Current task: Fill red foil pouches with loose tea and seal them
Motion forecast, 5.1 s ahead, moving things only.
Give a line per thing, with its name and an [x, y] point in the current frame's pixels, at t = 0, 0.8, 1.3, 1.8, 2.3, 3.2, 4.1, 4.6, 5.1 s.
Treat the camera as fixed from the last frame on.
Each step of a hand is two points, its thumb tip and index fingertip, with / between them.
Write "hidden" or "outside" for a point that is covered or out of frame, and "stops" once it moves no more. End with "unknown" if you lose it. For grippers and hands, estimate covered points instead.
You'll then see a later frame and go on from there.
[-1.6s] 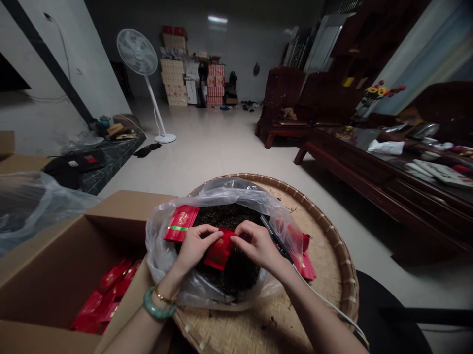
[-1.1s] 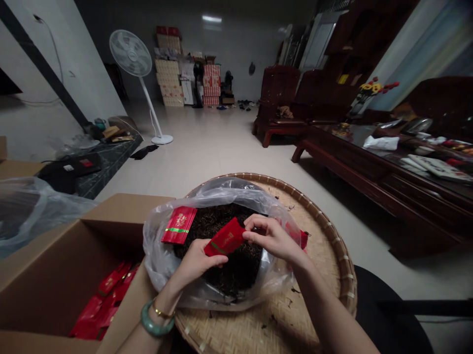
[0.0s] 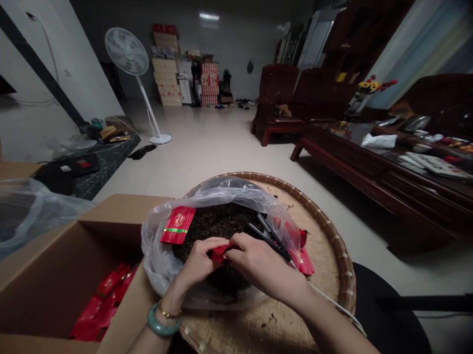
red foil tea pouch: [221, 253] [224, 252] [232, 246] [237, 255] [234, 258] [233, 263] [230, 255] [234, 261] [233, 261]
black corded handheld heat sealer: [269, 238] [269, 238] [269, 238] [269, 238] [269, 238] [269, 238] [270, 232] [260, 247] [262, 245]
left hand: [227, 258]/[233, 245] [234, 257]/[235, 252] [240, 243]/[237, 237] [237, 238]/[227, 240] [234, 237]/[233, 231] [238, 244]/[237, 244] [239, 247]/[236, 245] [245, 259]/[243, 256] [244, 258]/[243, 254]
right hand: [234, 258]/[230, 261] [233, 250]/[236, 257] [235, 236]/[241, 243] [237, 235]/[240, 241] [237, 236]/[239, 242] [234, 239]/[236, 242] [263, 239]/[262, 222] [257, 258]/[250, 244] [260, 258]/[255, 237]

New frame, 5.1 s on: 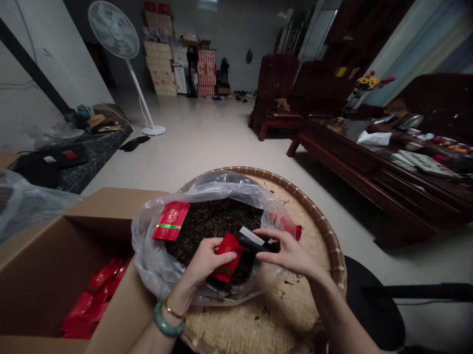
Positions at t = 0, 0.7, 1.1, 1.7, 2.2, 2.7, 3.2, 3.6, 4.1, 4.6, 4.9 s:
red foil tea pouch: [228, 258] [231, 262] [231, 261] [230, 252] [232, 262] [233, 259] [100, 252] hidden hidden hidden hidden
red foil tea pouch: [170, 220] [170, 220] [170, 220] [170, 220] [170, 220] [170, 220] [170, 220] [171, 218] [188, 222] [233, 246] [227, 240]
black corded handheld heat sealer: [259, 243] [249, 242] [249, 239] [264, 229] [273, 241] stops
left hand: [239, 255]/[238, 251] [243, 257]/[241, 251] [242, 257]/[239, 253] [239, 250]/[237, 243] [238, 237]/[238, 242] [226, 230]/[233, 237] [136, 231]/[161, 217] [176, 222]/[176, 216] [182, 226]/[188, 222] [230, 245]/[227, 230] [226, 240]/[222, 234]
right hand: [256, 255]/[251, 234] [248, 250]/[243, 232] [245, 246]/[241, 234] [258, 235]/[259, 222] [237, 240]/[240, 250] [237, 243]/[240, 242] [251, 229]/[244, 232] [247, 232]/[242, 236] [248, 231]/[242, 234] [238, 243]/[239, 228] [238, 244]/[238, 224]

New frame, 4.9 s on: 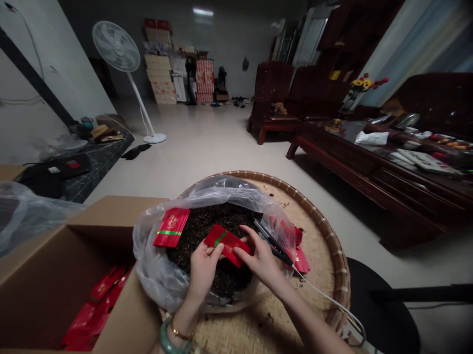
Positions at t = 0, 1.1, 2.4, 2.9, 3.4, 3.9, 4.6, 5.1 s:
red foil tea pouch: [227, 245] [228, 258] [215, 240] [204, 236] [203, 235] [201, 236] [208, 237] [215, 236]
left hand: [226, 244]/[222, 238] [225, 252]/[226, 247] [214, 246]/[215, 230] [205, 240]/[200, 227] [204, 239]/[199, 227] [202, 239]/[198, 228] [209, 241]/[204, 229] [214, 240]/[211, 227]
right hand: [238, 248]/[238, 228] [238, 243]/[234, 244] [242, 227]/[226, 234] [223, 265]/[212, 245] [228, 242]/[223, 235] [225, 247]/[219, 238] [234, 223]/[231, 224] [253, 206]/[241, 205]

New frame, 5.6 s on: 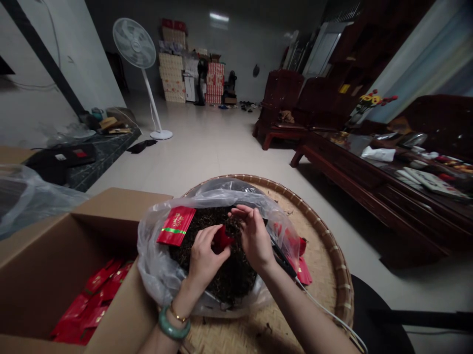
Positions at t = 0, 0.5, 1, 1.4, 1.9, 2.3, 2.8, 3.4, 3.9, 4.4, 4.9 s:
red foil tea pouch: [221, 238] [221, 238] [219, 240] [220, 240] [222, 241] [221, 241] [218, 242] [217, 241] [226, 251] [223, 252] [228, 257]
left hand: [224, 243]/[223, 226] [222, 243]/[221, 226] [223, 245]/[222, 228] [222, 245]/[220, 229] [223, 245]/[220, 229] [222, 245]/[219, 229] [224, 244]/[220, 227] [220, 248]/[221, 230] [223, 248]/[225, 246] [227, 233]/[224, 237] [230, 237]/[226, 236]
right hand: [255, 208]/[240, 207] [239, 239]/[226, 225] [234, 241]/[215, 228] [231, 245]/[222, 232] [231, 235]/[221, 218] [233, 236]/[219, 226] [222, 237]/[220, 238] [221, 251]/[218, 246] [228, 256]/[229, 257] [230, 240]/[234, 250] [233, 238]/[237, 240]

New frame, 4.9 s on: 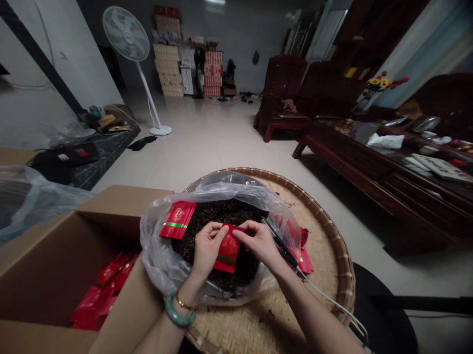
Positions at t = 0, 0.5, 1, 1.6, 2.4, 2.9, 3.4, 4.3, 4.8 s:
red foil tea pouch: [228, 249] [232, 240] [230, 256] [232, 253] [233, 261] [233, 251] [232, 252] [231, 258] [233, 258]
left hand: [229, 230]/[226, 229] [237, 261]/[234, 255] [235, 239]/[235, 244] [234, 241]/[233, 241] [235, 243]/[235, 249] [235, 244]/[239, 242] [235, 243]/[238, 244] [234, 245]/[239, 246] [240, 246]/[238, 245]
right hand: [232, 231]/[237, 232] [244, 226]/[249, 234] [237, 241]/[239, 237] [239, 242]/[242, 246] [238, 242]/[241, 240] [239, 247]/[245, 244] [239, 250]/[244, 244] [242, 246]/[243, 245] [237, 241]/[240, 244]

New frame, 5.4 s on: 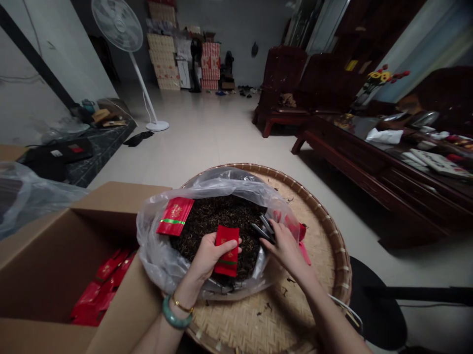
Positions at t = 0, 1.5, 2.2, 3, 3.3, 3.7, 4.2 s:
red foil tea pouch: [227, 250] [231, 255] [235, 253] [249, 236] [84, 258] hidden hidden
red foil tea pouch: [175, 216] [175, 216] [175, 216] [175, 216] [175, 216] [178, 213] [193, 212]
black corded handheld heat sealer: [271, 234] [249, 234] hidden hidden hidden hidden hidden
left hand: [239, 241]/[237, 238] [245, 251]/[238, 249] [245, 245]/[241, 238] [205, 220]/[216, 216] [209, 221]/[209, 213] [182, 213]/[183, 211] [189, 217]/[192, 215]
right hand: [264, 238]/[265, 221] [245, 239]/[241, 231] [246, 229]/[245, 230] [254, 220]/[260, 227] [223, 220]/[212, 203] [250, 220]/[243, 222] [244, 224]/[239, 227]

